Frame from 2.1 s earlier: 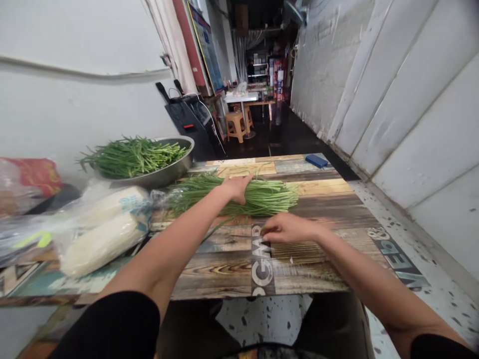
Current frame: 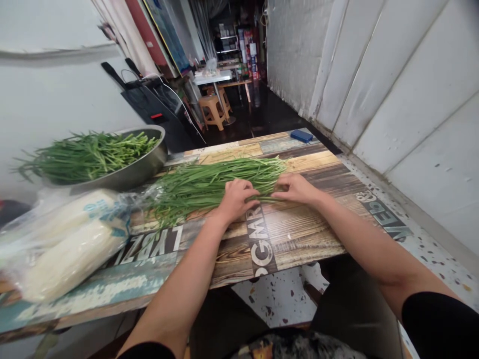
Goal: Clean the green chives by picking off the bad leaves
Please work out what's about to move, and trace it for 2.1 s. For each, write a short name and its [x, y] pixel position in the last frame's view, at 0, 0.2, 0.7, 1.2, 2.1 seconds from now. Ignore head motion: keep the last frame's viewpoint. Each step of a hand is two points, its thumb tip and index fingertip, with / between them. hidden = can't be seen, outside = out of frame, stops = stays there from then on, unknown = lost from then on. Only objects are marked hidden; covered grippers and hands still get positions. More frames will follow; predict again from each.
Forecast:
left hand: [259, 201]/[259, 195] [261, 205]/[259, 200] [261, 198]/[261, 196] [258, 190]/[260, 190] [255, 189]/[259, 190]
right hand: [272, 196]/[277, 194] [274, 202]/[278, 199] [276, 196]/[276, 193] [270, 188]/[269, 186] [273, 189]/[271, 185]

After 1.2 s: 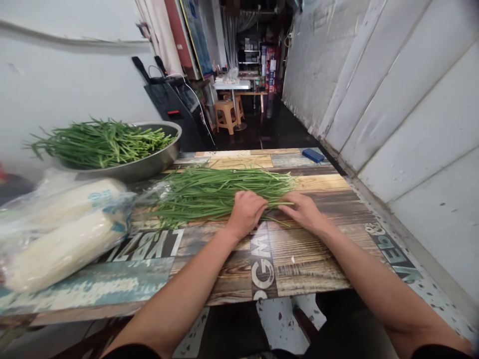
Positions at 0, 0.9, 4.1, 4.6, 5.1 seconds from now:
left hand: [266, 206]/[268, 205] [263, 204]/[267, 205] [252, 198]/[254, 195] [262, 198]/[262, 200] [270, 157]/[267, 170]

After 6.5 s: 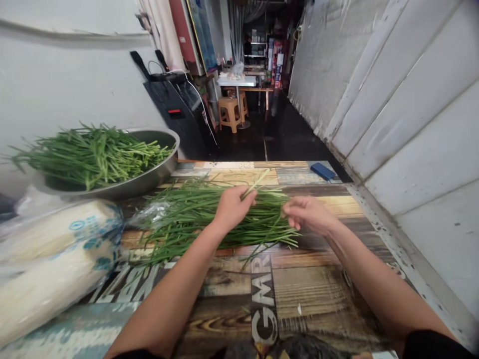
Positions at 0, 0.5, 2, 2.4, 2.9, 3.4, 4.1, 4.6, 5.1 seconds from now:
small handful of green chives: [245, 193] [259, 239] [258, 228] [264, 237] [265, 241] [259, 229] [265, 236] [265, 237] [267, 239]
left hand: [257, 195]/[256, 206] [269, 237]/[271, 235] [258, 230]/[263, 223] [270, 236]/[271, 235] [276, 242]/[277, 242] [266, 229]/[262, 239] [271, 238]/[269, 243] [273, 238]/[270, 244] [268, 240]/[271, 237]
right hand: [283, 211]/[282, 213] [282, 241]/[277, 236] [304, 219]/[308, 228] [288, 235]/[285, 236] [281, 245]/[277, 238] [289, 230]/[286, 228] [281, 238]/[277, 234] [285, 237]/[283, 235] [294, 225]/[298, 230]

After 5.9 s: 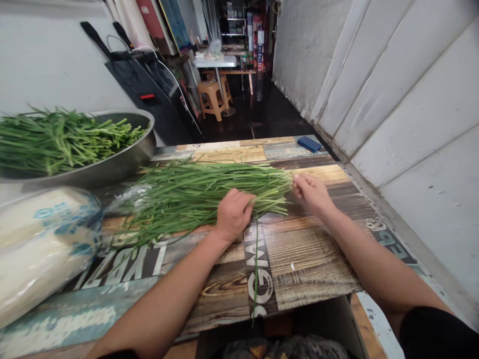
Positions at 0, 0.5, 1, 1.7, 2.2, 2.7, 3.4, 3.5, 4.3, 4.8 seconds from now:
right hand: [290, 177]/[296, 192] [279, 195]/[277, 195] [279, 192]/[278, 190] [273, 193]/[278, 203] [276, 190]/[276, 199] [277, 195]/[281, 174] [286, 186]/[289, 186] [281, 191]/[282, 192] [286, 195]/[283, 194] [273, 201]/[275, 208]

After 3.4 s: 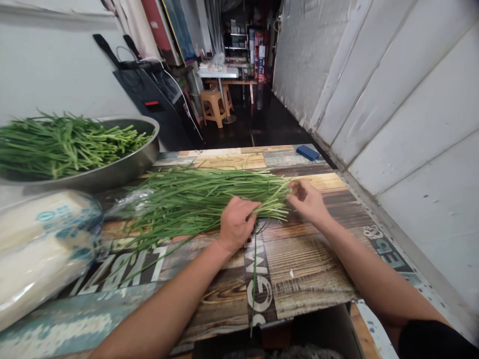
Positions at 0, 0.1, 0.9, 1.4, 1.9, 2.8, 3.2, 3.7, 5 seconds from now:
right hand: [286, 193]/[289, 194] [280, 198]/[282, 199] [286, 202]/[283, 201] [273, 208]/[274, 215] [288, 189]/[293, 196] [281, 202]/[278, 201] [282, 196]/[281, 194] [292, 187]/[303, 199] [289, 190]/[297, 205]

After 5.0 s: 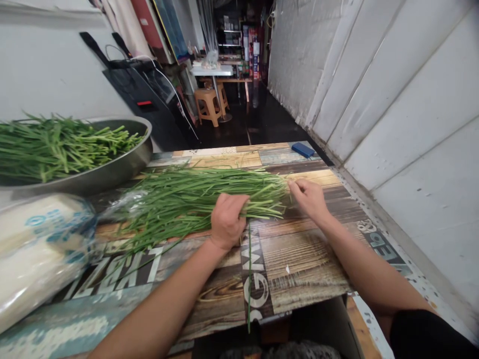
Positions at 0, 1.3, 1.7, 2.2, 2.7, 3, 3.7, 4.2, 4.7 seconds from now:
small handful of green chives: [247, 207] [252, 209] [257, 212] [242, 202] [245, 206] [253, 213] [251, 214] [250, 215] [254, 218]
left hand: [242, 208]/[251, 198] [254, 210]/[257, 207] [252, 214]/[259, 213] [244, 200]/[246, 196] [246, 204]/[250, 196] [253, 211]/[263, 205] [253, 212]/[258, 207] [248, 211]/[256, 208] [254, 214]/[259, 210]
right hand: [284, 188]/[292, 202] [270, 201]/[272, 207] [266, 210]/[269, 216] [285, 190]/[289, 198] [280, 194]/[289, 202] [277, 194]/[286, 203] [267, 206]/[262, 207] [274, 197]/[278, 206] unknown

